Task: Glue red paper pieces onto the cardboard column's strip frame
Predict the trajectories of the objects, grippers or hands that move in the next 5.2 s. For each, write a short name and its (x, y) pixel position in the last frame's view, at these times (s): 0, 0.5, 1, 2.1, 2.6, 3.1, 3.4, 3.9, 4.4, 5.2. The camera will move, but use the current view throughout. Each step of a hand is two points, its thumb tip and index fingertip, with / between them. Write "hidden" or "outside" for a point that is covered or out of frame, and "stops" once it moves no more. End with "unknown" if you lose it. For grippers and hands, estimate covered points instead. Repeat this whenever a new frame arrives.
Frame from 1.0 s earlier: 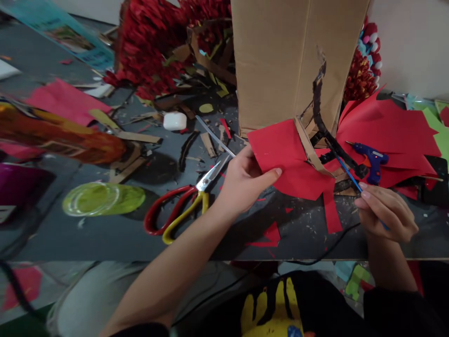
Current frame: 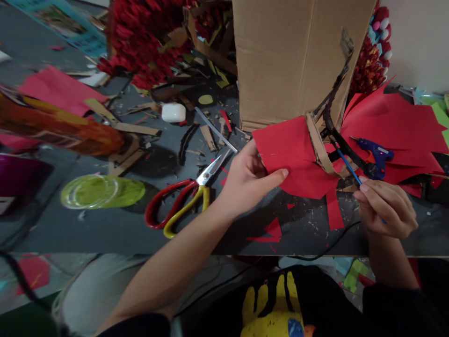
cardboard strip model covered with red paper: (309, 154) (310, 155) (305, 149) (309, 156) (286, 139) (276, 140) (279, 144) (285, 144) (286, 143) (289, 145)
thin blue paintbrush: (355, 176) (360, 178) (367, 184) (359, 176) (409, 168) (396, 184) (375, 193) (360, 192) (352, 194) (342, 188)
left hand: (292, 170)/(282, 139) (294, 172)/(282, 143) (288, 163)/(276, 135) (292, 169)/(282, 143) (255, 130)/(249, 118) (253, 133)/(258, 127) (253, 134)/(262, 122) (254, 134)/(261, 124) (253, 133)/(258, 122) (257, 137)/(262, 122)
right hand: (355, 189)/(356, 191) (360, 188)/(363, 188) (365, 191)/(373, 191) (358, 185)/(359, 187) (436, 202)/(447, 196) (423, 203)/(412, 190) (386, 215)/(381, 203) (361, 211)/(360, 205) (351, 209)/(350, 207) (341, 199)/(339, 199)

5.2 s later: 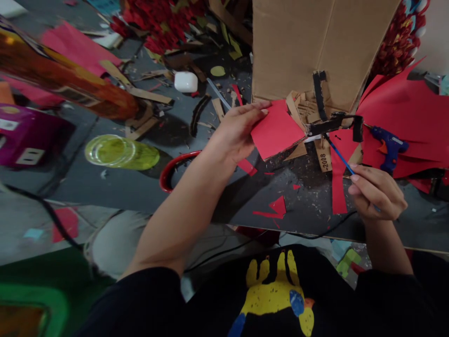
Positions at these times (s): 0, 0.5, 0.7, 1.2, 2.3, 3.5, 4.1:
thin blue paintbrush: (351, 171) (363, 176) (362, 174) (352, 180) (366, 165) (361, 173) (366, 169)
right hand: (349, 183)/(347, 181) (362, 198)/(366, 188) (359, 194)/(363, 185) (352, 198)/(347, 192) (378, 176)/(383, 168) (367, 187)/(374, 179) (365, 187)/(378, 179)

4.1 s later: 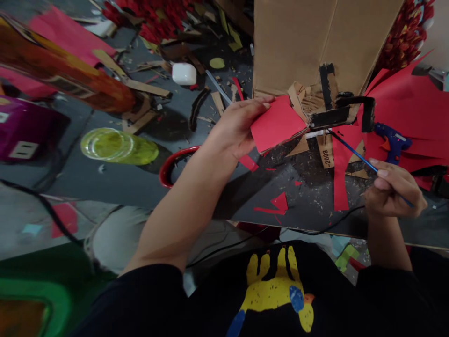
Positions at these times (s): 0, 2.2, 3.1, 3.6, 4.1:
cardboard strip model covered with red paper: (304, 118) (303, 115) (297, 112) (295, 122) hidden
thin blue paintbrush: (370, 166) (380, 178) outside outside outside
left hand: (271, 106)/(276, 99) (267, 98)/(272, 88) (281, 92)/(266, 78) (277, 104)/(274, 96) unknown
right hand: (369, 184)/(383, 176) (414, 197)/(392, 184) outside outside outside

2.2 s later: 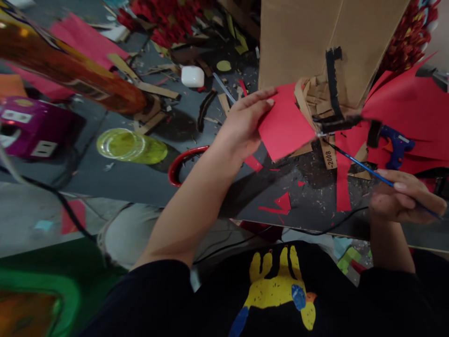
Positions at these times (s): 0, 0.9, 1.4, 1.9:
cardboard strip model covered with red paper: (307, 117) (301, 114) (298, 124) hidden
thin blue paintbrush: (382, 179) outside outside outside
left hand: (272, 101)/(277, 91) (286, 95)/(272, 82) (282, 106)/(279, 99) unknown
right hand: (416, 198)/(394, 185) outside outside outside

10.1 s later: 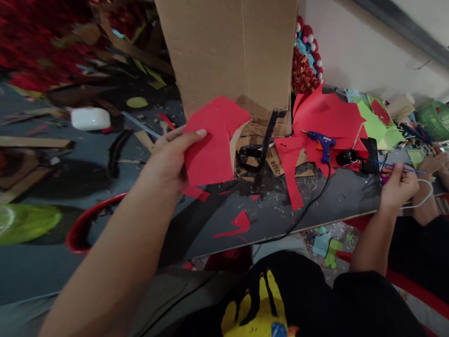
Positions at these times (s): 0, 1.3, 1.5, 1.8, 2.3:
cardboard strip model covered with red paper: (230, 145) (233, 143) (239, 141) (241, 142) (244, 140)
thin blue paintbrush: (394, 167) (385, 167) (360, 139) (330, 132) (315, 148)
left hand: (209, 134)/(205, 129) (213, 129)/(206, 125) (214, 131)/(213, 125) (216, 129)/(219, 123) (214, 130)/(214, 122)
right hand: (400, 163)/(393, 164) (399, 164)/(388, 166) (377, 138)/(367, 142) (345, 124)/(339, 130) (324, 143)/(320, 145)

